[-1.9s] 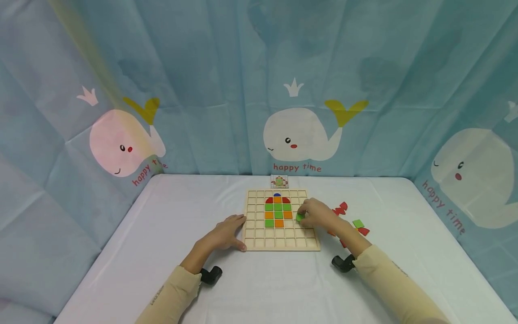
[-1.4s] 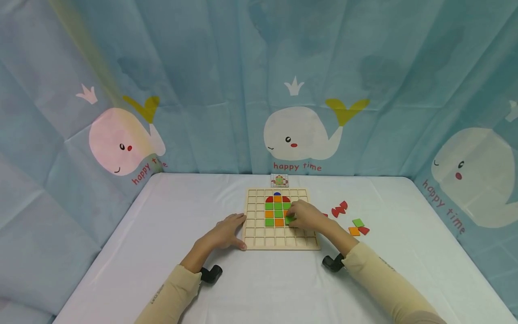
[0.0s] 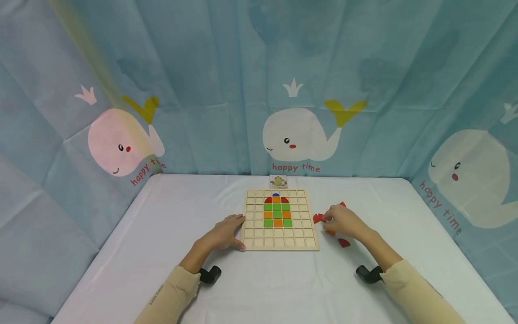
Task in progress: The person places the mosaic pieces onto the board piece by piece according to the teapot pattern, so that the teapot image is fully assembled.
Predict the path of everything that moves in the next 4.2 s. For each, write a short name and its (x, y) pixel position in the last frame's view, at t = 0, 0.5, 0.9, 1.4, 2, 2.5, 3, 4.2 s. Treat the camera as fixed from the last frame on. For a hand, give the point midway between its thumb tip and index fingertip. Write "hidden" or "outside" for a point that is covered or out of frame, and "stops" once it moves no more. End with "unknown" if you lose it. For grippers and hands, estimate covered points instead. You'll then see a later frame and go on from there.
orange square tile: (331, 232) (330, 229) (316, 224) (285, 223) (268, 230) stops
right hand: (319, 227) (323, 234) (309, 229) (278, 229) (260, 235) (266, 235) (300, 224) (353, 224)

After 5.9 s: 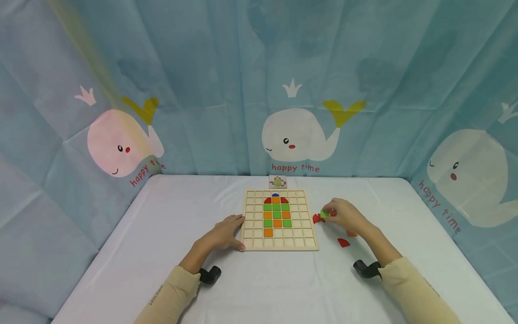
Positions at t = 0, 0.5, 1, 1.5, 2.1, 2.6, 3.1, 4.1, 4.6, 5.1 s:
green square tile: (325, 214) (300, 219) (281, 230) stops
orange square tile: (351, 234) (351, 234) (351, 234) (351, 234) (351, 234) (351, 232) (351, 230) (330, 226) (304, 224) (289, 231)
right hand: (320, 217) (294, 223) (275, 234) (271, 236) (290, 227) (325, 225) (346, 235) (326, 229) (300, 228) (283, 235)

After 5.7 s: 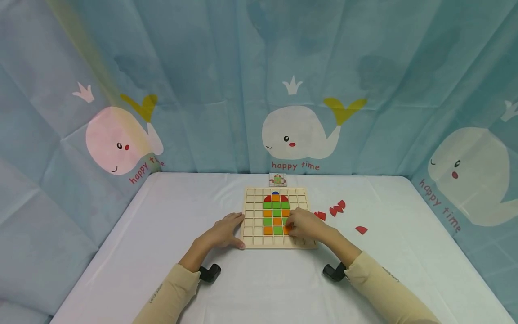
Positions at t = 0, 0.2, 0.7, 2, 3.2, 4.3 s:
red quarter-circle tile: (322, 215) (322, 215) hidden (327, 215) (321, 212) (263, 211)
right hand: (281, 234) (282, 234) (289, 226) (322, 220) (317, 216) (258, 213)

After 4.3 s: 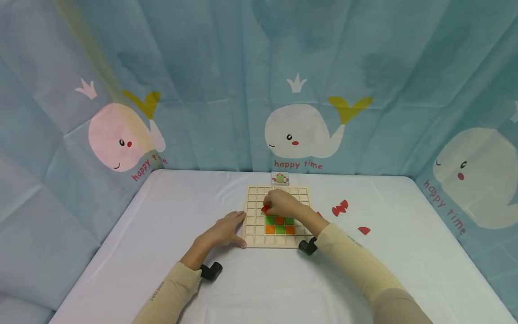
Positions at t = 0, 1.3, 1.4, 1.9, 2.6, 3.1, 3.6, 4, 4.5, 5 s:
red quarter-circle tile: (265, 210) (250, 212) stops
red quarter-circle tile: (319, 214) (319, 214) (319, 214) (318, 215) (318, 217) (319, 218) (322, 217) (323, 216) (319, 214) (302, 208)
right hand: (260, 212) (246, 213) (249, 211) (281, 207) (314, 219) (314, 220) (316, 222) (316, 222) (311, 219) (294, 213)

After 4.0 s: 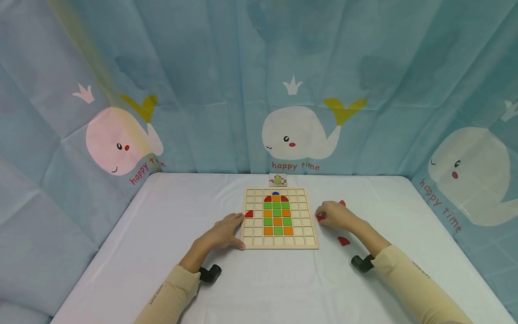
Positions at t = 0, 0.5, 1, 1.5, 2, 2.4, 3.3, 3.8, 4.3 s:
red quarter-circle tile: (321, 216) (317, 214) (300, 208) (282, 206) (265, 207) (258, 210) stops
right hand: (314, 222) (309, 219) (292, 213) (274, 210) (257, 211) (250, 214) (251, 210) (270, 195) (312, 194)

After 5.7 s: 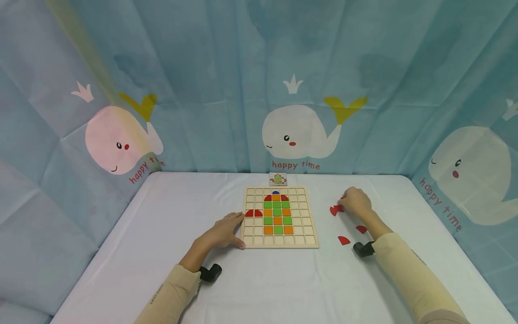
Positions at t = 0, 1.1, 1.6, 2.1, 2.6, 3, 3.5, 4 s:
red quarter-circle tile: (342, 199) (312, 196) (298, 200) (294, 203) stops
right hand: (338, 205) (304, 201) (292, 204) (287, 207) (289, 204) (305, 196) (331, 207) (336, 212)

